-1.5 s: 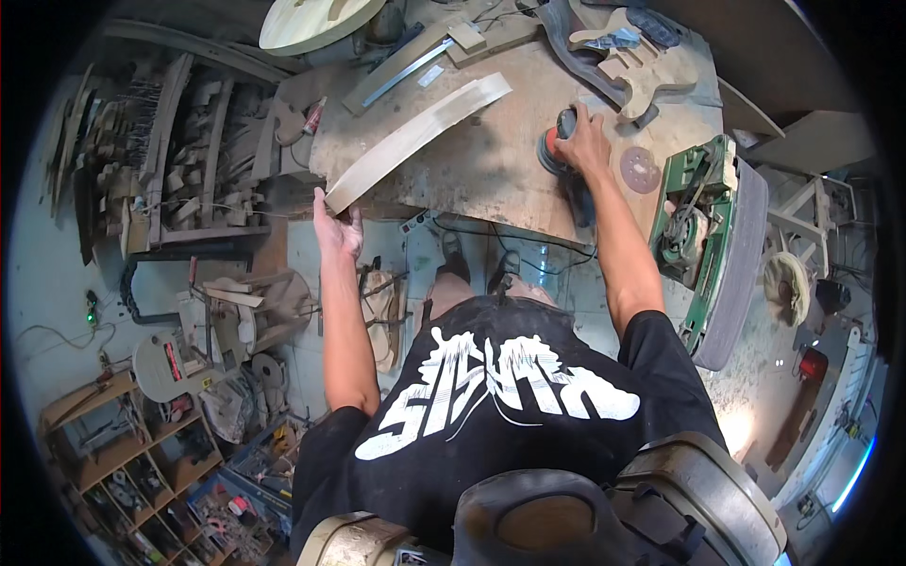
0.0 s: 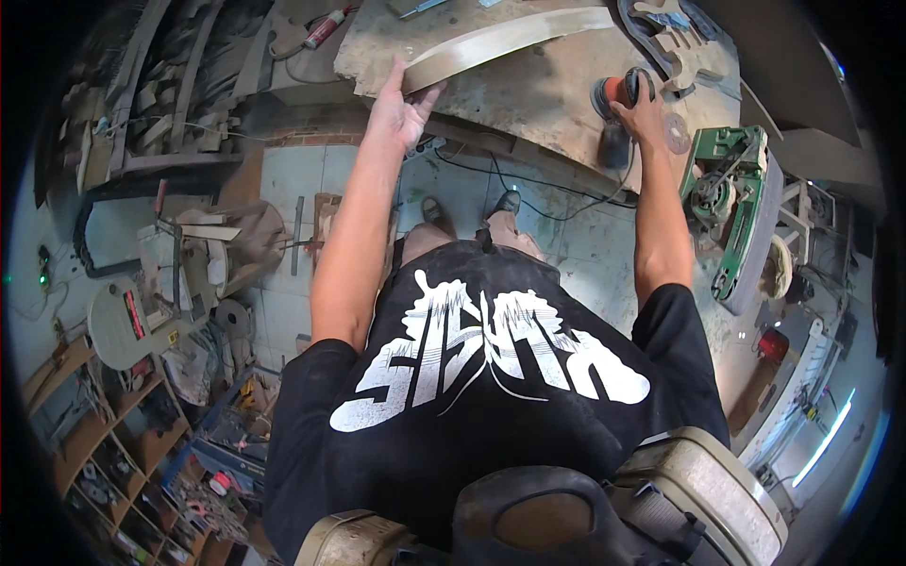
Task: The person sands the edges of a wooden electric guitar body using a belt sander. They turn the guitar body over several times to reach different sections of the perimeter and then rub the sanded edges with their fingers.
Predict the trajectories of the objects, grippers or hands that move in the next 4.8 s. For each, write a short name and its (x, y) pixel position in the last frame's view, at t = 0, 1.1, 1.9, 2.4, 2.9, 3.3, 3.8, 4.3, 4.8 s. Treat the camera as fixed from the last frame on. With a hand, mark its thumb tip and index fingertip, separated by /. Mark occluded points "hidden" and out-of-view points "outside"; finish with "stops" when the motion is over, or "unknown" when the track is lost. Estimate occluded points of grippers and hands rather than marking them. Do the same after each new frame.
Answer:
wooden electric guitar body: (503, 38) (493, 19) (496, 63) (698, 70) (807, 238) (825, 240) (747, 290) (737, 236) (736, 208)
left hand: (395, 55)/(410, 61) (386, 37)/(410, 41) (402, 115)/(419, 96) (566, 198)/(594, 136) (687, 227)/(712, 178) (719, 153)/(738, 124) (721, 161)/(747, 158) (696, 151)/(718, 140) (702, 134)/(719, 119)
right hand: (612, 102)/(642, 74) (546, 237)/(572, 221) (576, 234)/(584, 222) (821, 353)/(831, 321) (869, 319)/(862, 275) (854, 355)/(854, 306) (788, 359)/(794, 325) (775, 272)/(772, 253) (774, 234)/(767, 226)

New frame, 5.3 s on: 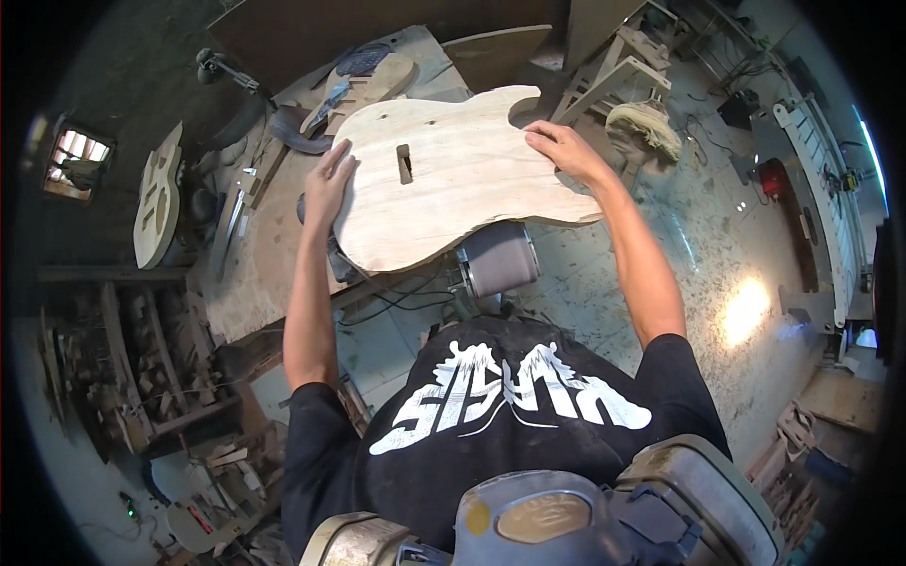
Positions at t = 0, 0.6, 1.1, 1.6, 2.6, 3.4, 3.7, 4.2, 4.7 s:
wooden electric guitar body: (450, 173) (503, 168) (432, 178) (475, 170) (437, 178) (505, 166) (507, 164) (517, 160) (471, 169)
left hand: (350, 158)/(345, 144) (403, 144)/(399, 127) (331, 168)/(320, 148) (372, 148)/(358, 128) (337, 160)/(326, 141) (407, 144)/(391, 123) (407, 143)/(391, 124) (423, 147)/(405, 128) (374, 161)/(359, 142)
right hand: (527, 137)/(523, 141) (580, 136)/(577, 136) (505, 140)/(510, 133) (554, 137)/(554, 132) (527, 144)/(526, 135) (595, 151)/(608, 132) (596, 149)/(614, 132) (605, 140)/(618, 123) (564, 147)/(578, 128)

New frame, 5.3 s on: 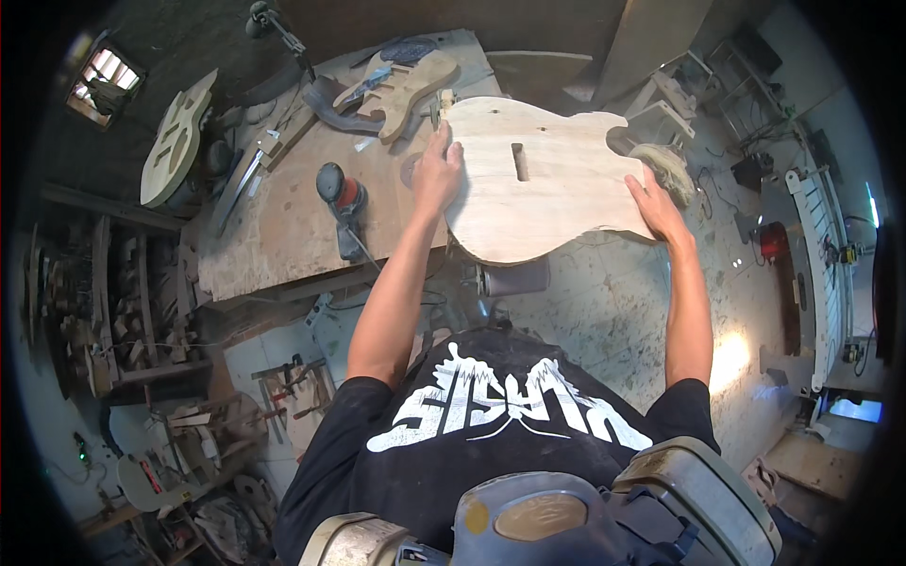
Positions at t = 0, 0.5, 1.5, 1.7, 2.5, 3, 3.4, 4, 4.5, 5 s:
wooden electric guitar body: (541, 175) (501, 180) (466, 180) (466, 182) (458, 179) (464, 184) (539, 177) (497, 173) (434, 173) (434, 67)
left hand: (456, 146)/(441, 122) (411, 150)/(400, 127) (369, 147)/(363, 130) (370, 147)/(364, 128) (364, 152)/(356, 134) (368, 173)/(355, 154) (456, 150)/(440, 127) (405, 147)/(393, 126) (319, 148)/(321, 132) (326, 109)/(354, 86)
right hand: (628, 179)/(641, 163) (594, 179)/(609, 163) (559, 178)/(588, 159) (557, 180)/(587, 160) (540, 233)/(574, 178) (560, 227)/(578, 167) (653, 232)/(641, 177) (619, 230)/(606, 178) (576, 225)/(555, 172) (569, 228)/(538, 191)

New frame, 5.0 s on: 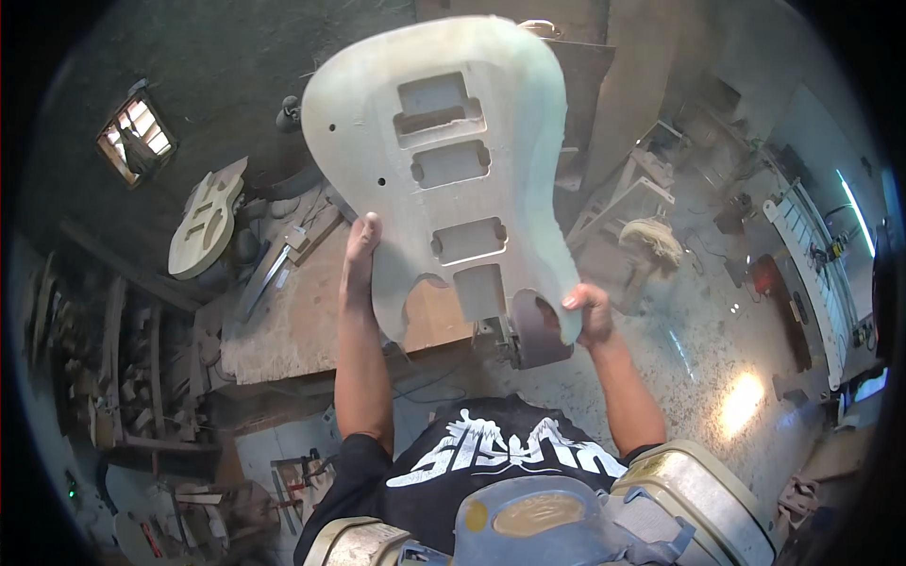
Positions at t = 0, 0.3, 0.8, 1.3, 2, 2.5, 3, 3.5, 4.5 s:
wooden electric guitar body: (450, 177) (451, 196) (439, 177) (459, 154) (478, 260) (495, 274) (475, 269) (482, 269) (510, 265)
left hand: (367, 211)/(384, 193) (393, 230)/(408, 212) (375, 231)/(380, 198) (387, 215)/(403, 188) (434, 316)/(458, 256) (453, 335)/(433, 292) (449, 336)/(432, 298) (455, 339)/(437, 298) (484, 331)/(470, 287)
right hand: (568, 299)/(540, 275) (556, 320)/(525, 298) (575, 245)/(553, 227) (587, 48)/(572, 47) (557, 200)/(551, 186) (566, 230)/(559, 219) (532, 216)/(533, 202) (540, 215)/(544, 200) (572, 216)/(575, 202)

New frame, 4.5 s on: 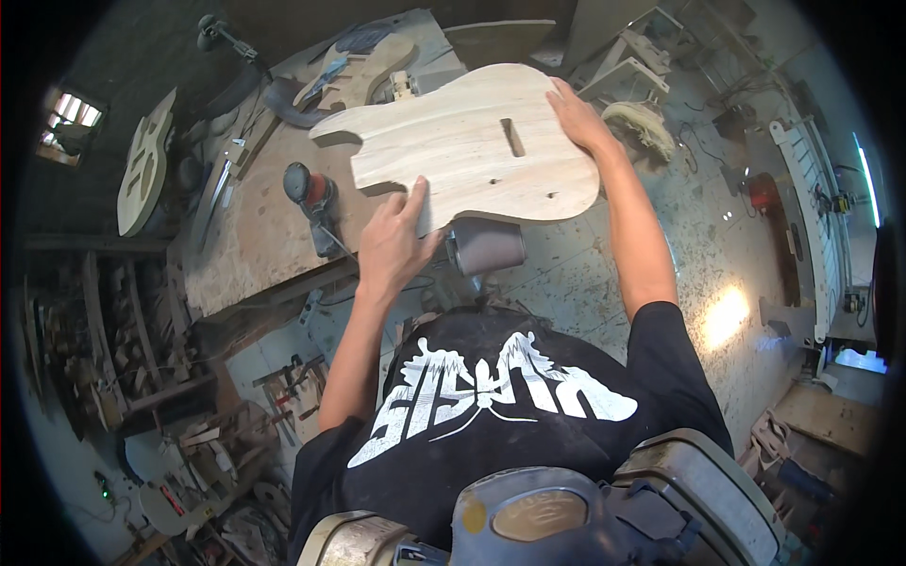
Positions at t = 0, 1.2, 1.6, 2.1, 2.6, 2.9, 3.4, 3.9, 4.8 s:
wooden electric guitar body: (470, 149) (419, 188) (415, 188) (421, 190) (431, 186) (457, 172) (447, 180) (418, 200) (442, 169)
left hand: (438, 230)/(417, 179) (354, 190)/(324, 178) (354, 221)/(322, 227) (361, 230)/(328, 246) (384, 238)/(347, 255) (412, 225)/(371, 240) (404, 238)/(367, 257) (377, 263)/(344, 281) (385, 218)/(349, 219)
right hand: (550, 92)/(554, 77) (470, 98)/(472, 80) (442, 90)/(457, 88) (429, 86)/(442, 83) (424, 84)/(437, 79) (444, 74)/(453, 67) (428, 80)/(438, 75) (396, 101)/(405, 93) (446, 74)/(457, 63)

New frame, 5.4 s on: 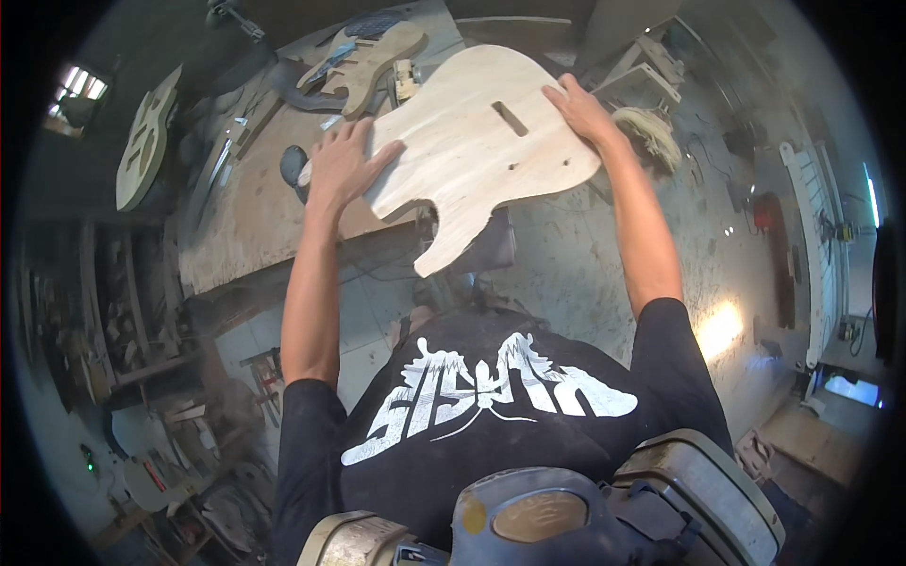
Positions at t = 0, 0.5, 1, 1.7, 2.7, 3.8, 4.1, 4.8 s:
wooden electric guitar body: (464, 144) (501, 141) (489, 139) (508, 130) (505, 119) (437, 163) (387, 182) (274, 116)
left hand: (398, 148)/(366, 121) (438, 132)/(403, 101) (431, 132)/(397, 100) (460, 133)/(418, 109) (468, 138)/(415, 119) (358, 196)/(332, 203) (310, 230)/(323, 246) (308, 203)/(357, 203)
right hand: (542, 88)/(557, 84) (577, 94)/(591, 93) (570, 89)/(586, 91) (573, 74)/(584, 71) (554, 52)/(561, 47) (473, 78)/(484, 69) (392, 42)/(410, 52) (406, 85)/(393, 88)

